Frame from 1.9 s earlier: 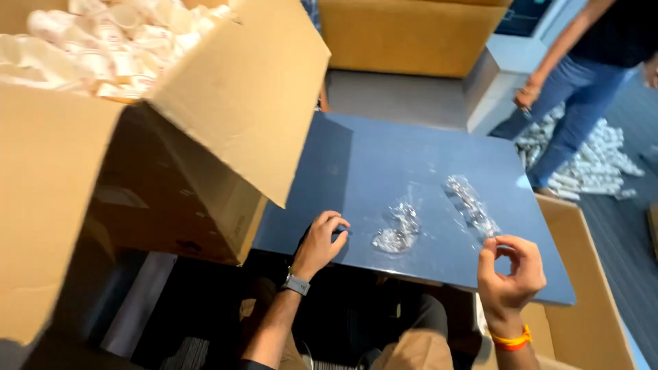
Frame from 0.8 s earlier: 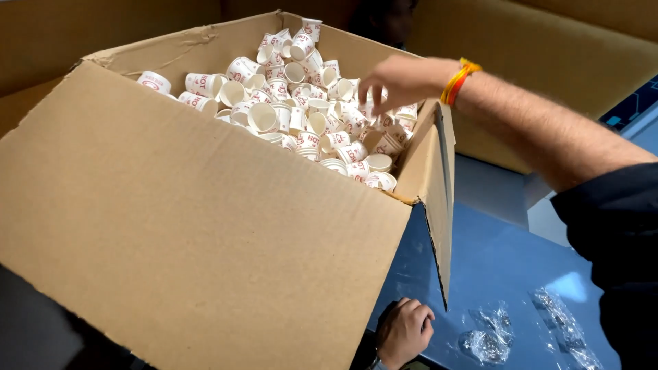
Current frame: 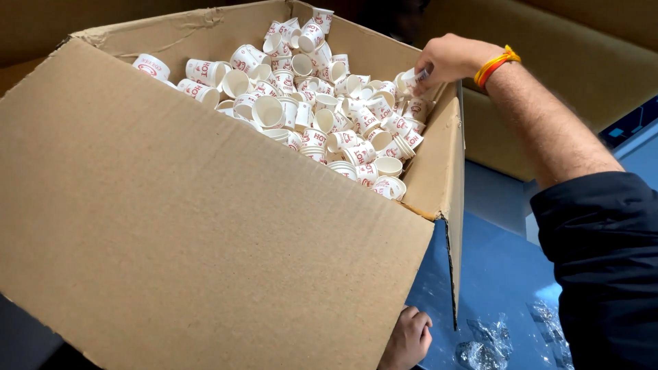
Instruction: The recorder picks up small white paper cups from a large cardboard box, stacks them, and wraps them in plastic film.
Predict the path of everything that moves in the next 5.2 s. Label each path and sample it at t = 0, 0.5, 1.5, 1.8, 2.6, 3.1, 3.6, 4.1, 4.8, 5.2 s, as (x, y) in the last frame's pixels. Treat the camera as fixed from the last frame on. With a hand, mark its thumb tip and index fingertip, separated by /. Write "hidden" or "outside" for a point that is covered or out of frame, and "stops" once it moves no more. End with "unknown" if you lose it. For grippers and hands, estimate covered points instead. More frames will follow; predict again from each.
stack of white paper cups: (413, 80) (575, 187) (451, 335) (438, 334) (423, 330) (426, 327) (428, 330) (422, 332) (426, 333) (432, 335)
white paper cup with red print: hidden hidden hidden hidden hidden hidden (389, 149) (555, 136) (442, 326) hidden
left hand: (426, 329)/(425, 326) (424, 324)/(424, 318) (445, 352)/(440, 323) (442, 355)/(441, 320) (432, 351)/(430, 321) (436, 346)/(433, 315) (438, 350)/(434, 320) (432, 354)/(429, 323) (433, 349)/(431, 312) (427, 346)/(423, 299)
right hand: (416, 95)/(419, 75) (554, 214)/(568, 196) (471, 346)/(477, 324) (444, 354)/(443, 349) (357, 166)/(339, 133) (375, 162)/(359, 157) (375, 155)/(377, 145) (572, 170)/(559, 97) (440, 337)/(453, 328) (439, 351)/(452, 330)

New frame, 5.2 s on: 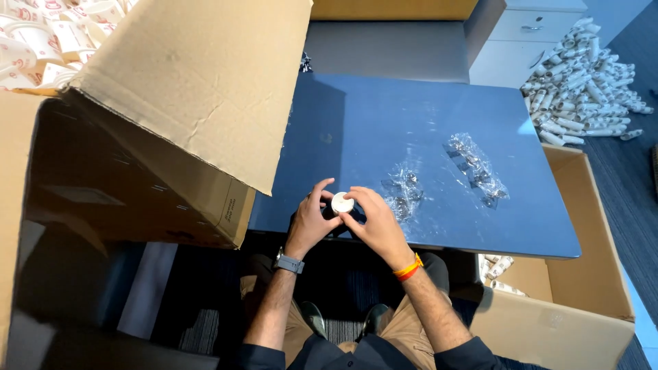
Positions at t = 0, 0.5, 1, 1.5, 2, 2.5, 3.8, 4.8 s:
white paper cup with red print: hidden hidden hidden hidden hidden (166, 48) (342, 196) hidden
left hand: (346, 216)/(331, 179) (346, 219)/(333, 185) (344, 217)/(331, 192) (345, 210)/(336, 186) (347, 210)/(337, 187) (350, 211)/(340, 188) (349, 213)/(340, 188) (348, 208)/(340, 183)
right hand: (342, 215)/(349, 193) (333, 198)/(334, 182) (80, 41)/(62, 9) (162, 87)/(156, 90) (203, 79)/(193, 78) (164, 55)/(142, 38) (344, 213)/(342, 208) (178, 80)/(178, 87)

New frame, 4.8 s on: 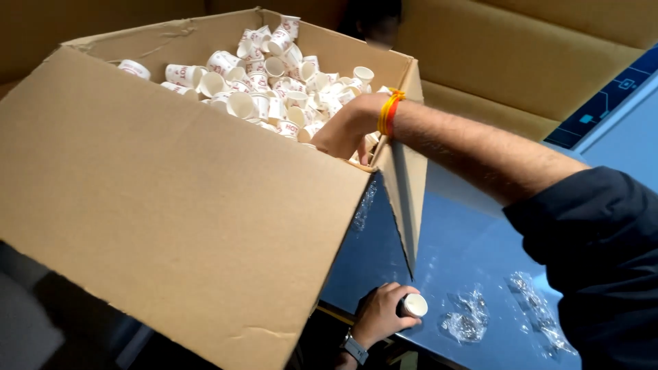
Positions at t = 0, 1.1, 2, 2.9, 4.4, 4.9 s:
bunch of nested white paper cups: hidden hidden (494, 186) (425, 300) (447, 298) (425, 296)
right hand: (334, 176)/(323, 177) (347, 166)/(293, 163) (489, 184)/(474, 165) (425, 295)/(426, 290) (438, 270)/(439, 266) (409, 302)/(419, 287)

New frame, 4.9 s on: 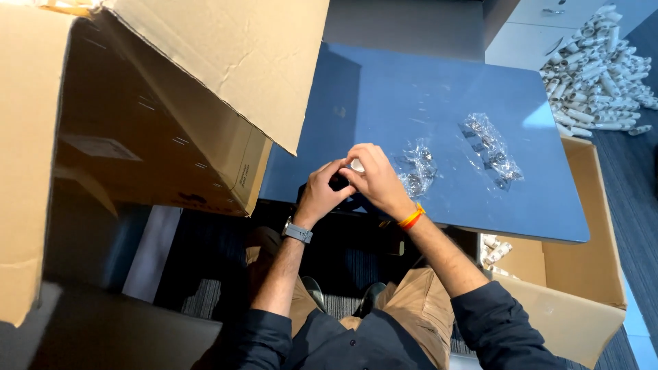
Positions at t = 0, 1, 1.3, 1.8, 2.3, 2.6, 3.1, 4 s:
few nested white paper cups: hidden hidden outside outside (343, 11) (368, 167) hidden hidden
left hand: (357, 186)/(350, 160) (361, 187)/(354, 158) (359, 185)/(353, 159) (365, 190)/(358, 163) (362, 189)/(354, 161) (364, 193)/(357, 165) (363, 201)/(348, 156) (357, 194)/(348, 165)

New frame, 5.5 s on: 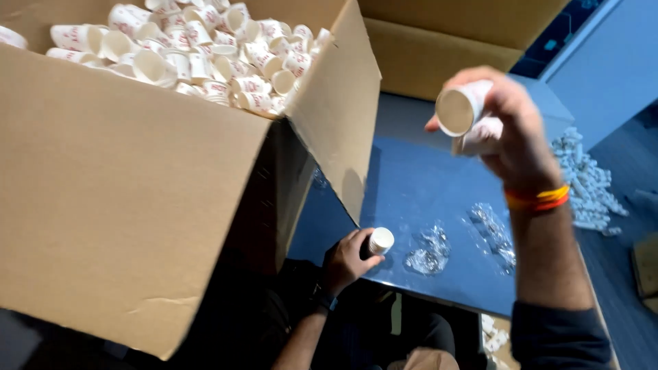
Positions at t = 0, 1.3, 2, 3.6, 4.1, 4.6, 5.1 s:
stack of white paper cups: (378, 243) (415, 251) (405, 250) (381, 249) stops
bunch of white paper cups: (469, 116) (446, 289) hidden hidden hidden hidden hidden
white paper cup with red print: hidden hidden hidden hidden (277, 30) (434, 92) (413, 256)
left hand: (384, 262)/(374, 233) (432, 262)/(425, 236) (408, 256)/(408, 250) (391, 263)/(380, 236) (393, 262)/(384, 235) (394, 268)/(368, 226) (420, 268)/(412, 241)
right hand: (481, 95)/(444, 97) (458, 270)/(444, 272) (409, 263)/(423, 244) (268, 14)/(260, 6) (282, 60)/(269, 43) (437, 109)/(444, 72) (418, 263)/(419, 241)

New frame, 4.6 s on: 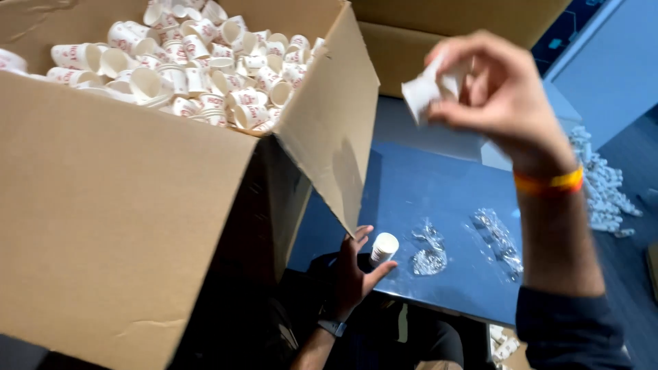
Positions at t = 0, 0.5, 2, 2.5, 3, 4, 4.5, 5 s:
stack of white paper cups: (382, 250) (382, 250) (385, 243) (406, 243) (388, 243) (380, 247) (382, 249) (385, 237)
white paper cup with red print: (429, 92) (415, 255) hidden hidden hidden hidden hidden hidden
white paper cup with red print: hidden hidden hidden (208, 10) (352, 38) hidden hidden hidden
left hand: (398, 267)/(370, 227) (423, 268)/(414, 241) (386, 262)/(374, 236) (379, 251)/(367, 226) (388, 262)/(377, 234) (385, 268)/(373, 240) (382, 270)/(372, 243) (386, 259)/(377, 233)
right hand: (432, 109)/(437, 71) (421, 263)/(422, 240) (209, 15)/(204, 9) (211, 20)/(197, 4) (408, 77)/(402, 50) (407, 151)/(407, 143) (261, 93)/(239, 66) (284, 113)/(259, 96)

